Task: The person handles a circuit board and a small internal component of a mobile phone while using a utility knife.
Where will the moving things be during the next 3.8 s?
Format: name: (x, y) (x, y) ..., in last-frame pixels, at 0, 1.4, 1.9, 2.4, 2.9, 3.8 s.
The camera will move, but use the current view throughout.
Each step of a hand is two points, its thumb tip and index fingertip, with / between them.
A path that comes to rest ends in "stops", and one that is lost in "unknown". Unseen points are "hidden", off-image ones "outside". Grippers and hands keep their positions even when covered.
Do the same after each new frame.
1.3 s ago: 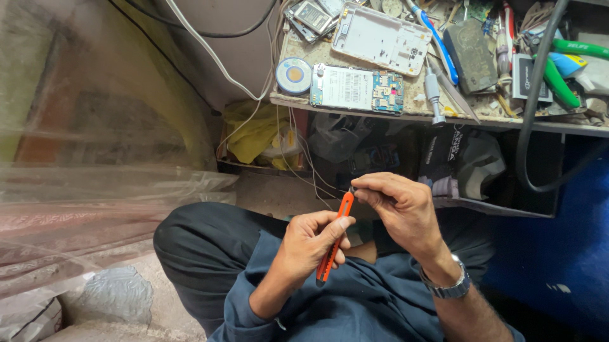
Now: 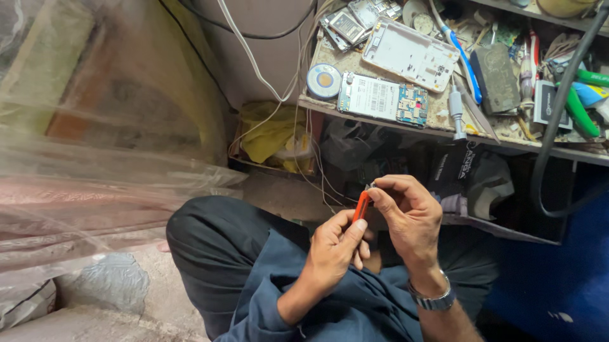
orange utility knife: (357, 219) (346, 221) (347, 229) (347, 231) (348, 221) (348, 200)
tiny phone component: (372, 184) (388, 192) (371, 190) (368, 194) (397, 189) (436, 107)
left hand: (361, 224)/(369, 222) (349, 227)/(360, 226) (357, 232)/(363, 231) (358, 235)/(362, 227) (346, 229)/(358, 228) (353, 195)/(367, 193)
right hand: (373, 195)/(377, 184) (391, 201)/(393, 190) (374, 199)/(376, 188) (375, 199)/(374, 189) (402, 196)/(397, 187) (442, 117)/(439, 103)

